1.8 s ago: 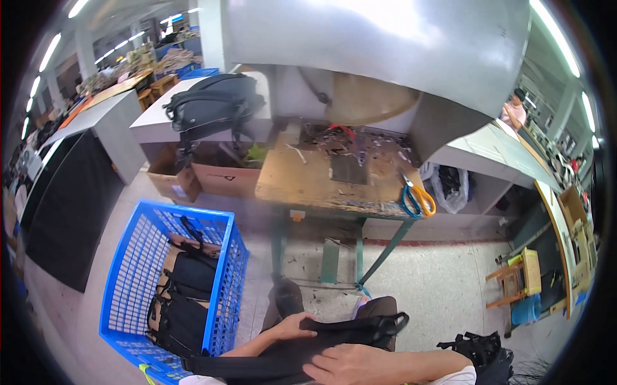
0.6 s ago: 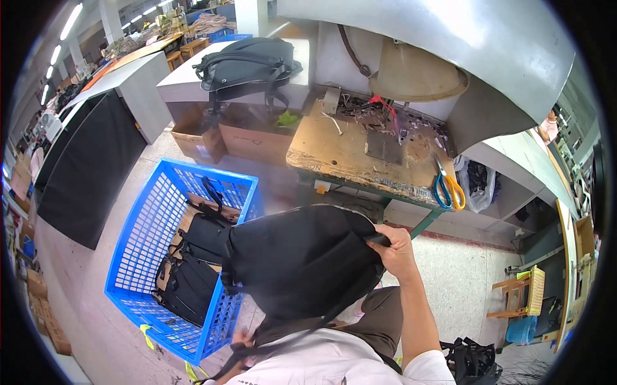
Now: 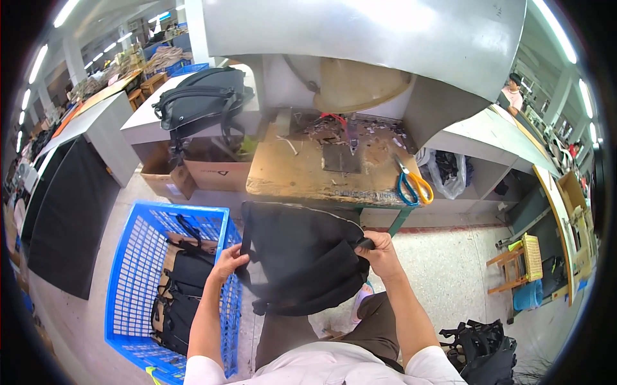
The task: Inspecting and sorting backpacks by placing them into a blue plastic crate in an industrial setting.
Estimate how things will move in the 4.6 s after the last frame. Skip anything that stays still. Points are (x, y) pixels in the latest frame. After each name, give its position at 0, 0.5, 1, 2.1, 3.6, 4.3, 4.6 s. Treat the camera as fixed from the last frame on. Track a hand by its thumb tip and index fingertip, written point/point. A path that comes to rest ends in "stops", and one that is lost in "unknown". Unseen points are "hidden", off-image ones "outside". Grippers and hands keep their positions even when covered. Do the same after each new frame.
black backpack panel with beige lining: (301, 258) (322, 269) (263, 216) (275, 184) (297, 221) (304, 215) (287, 229)
left hand: (247, 256)/(241, 240) (273, 258)/(275, 252) (182, 195)/(180, 186) (190, 156)/(190, 149) (233, 198)/(234, 190) (257, 181)/(258, 174) (231, 223)/(233, 194)
right hand: (352, 250)/(352, 243) (364, 257)/(362, 247) (339, 215)/(337, 210) (351, 187)/(348, 184) (334, 212)/(333, 205) (345, 211)/(346, 207) (337, 231)/(335, 223)

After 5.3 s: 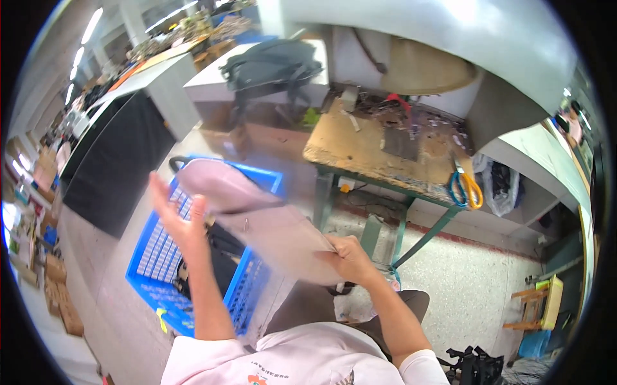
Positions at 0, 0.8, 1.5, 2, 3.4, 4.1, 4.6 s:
black backpack panel with beige lining: (262, 223) (358, 198) (356, 190) (355, 208) (312, 175) (342, 171) (351, 173)
left hand: (198, 191)/(165, 174) (308, 144)/(303, 140) (300, 135)/(296, 131) (316, 167)/(307, 126) (241, 200)/(252, 186) unknown
right hand: (318, 255)/(315, 240) (411, 206)/(410, 207) (409, 185)/(408, 188) (389, 206)/(389, 204) (390, 216)/(389, 212) (419, 192)/(418, 190) (426, 198)/(425, 195)

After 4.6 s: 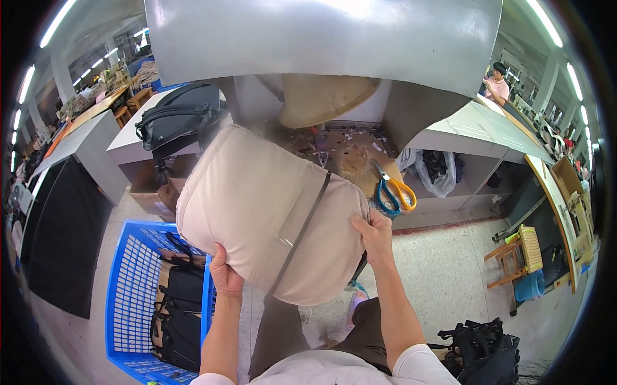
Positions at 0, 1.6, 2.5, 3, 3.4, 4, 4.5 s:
black backpack panel with beige lining: (275, 214) (212, 357) hidden hidden hidden (179, 282) (179, 282)
black backpack panel with beige lining: (499, 360) hidden outside outside (475, 380) (298, 291) (268, 239)
left hand: (216, 245)/(227, 231) (194, 364)/(188, 346) (196, 281)/(198, 280) (285, 278)/(283, 270) (401, 366)/(445, 333) (237, 322)/(234, 302) (229, 262)/(228, 256)
right hand: (354, 219)/(352, 216) (249, 384)/(225, 381) outside outside (427, 376)/(428, 363) (354, 307)/(351, 272) (302, 230)/(306, 218)

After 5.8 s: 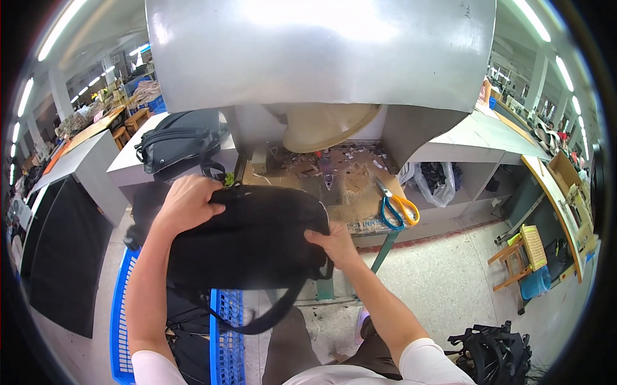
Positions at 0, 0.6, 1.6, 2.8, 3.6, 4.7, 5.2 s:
black backpack panel with beige lining: (241, 236) (246, 202) (203, 316) (294, 253) (302, 251) (174, 326) (237, 264)
left hand: (220, 212)/(219, 195) (243, 167)/(242, 163) (199, 308)/(202, 309) (233, 223)/(227, 213) (249, 221)/(243, 215) (107, 346)/(110, 335) (168, 311)/(170, 292)
right hand: (303, 238)/(301, 234) (308, 213)/(305, 211) (243, 331)/(224, 313) (367, 250)/(366, 239) (377, 261)/(377, 251) (278, 384)/(262, 369) (334, 259)/(330, 268)

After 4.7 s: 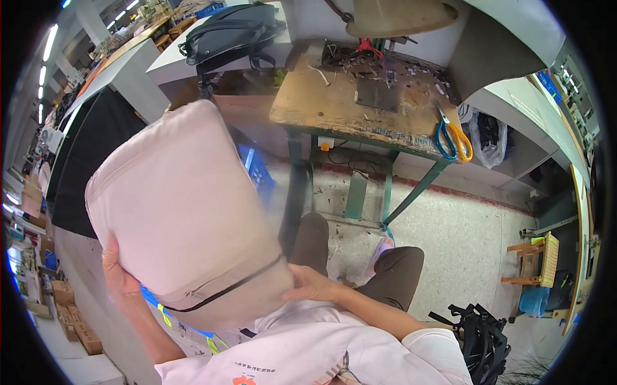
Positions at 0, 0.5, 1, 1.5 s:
black backpack panel with beige lining: (188, 214) (272, 149) (307, 126) (316, 124)
left hand: (112, 237)/(119, 226) (185, 196)/(193, 176) (230, 160)/(234, 146) (240, 155)/(244, 141)
right hand: (281, 297)/(270, 276) (378, 166)/(372, 175) (405, 132)/(399, 138) (412, 135)/(405, 135)

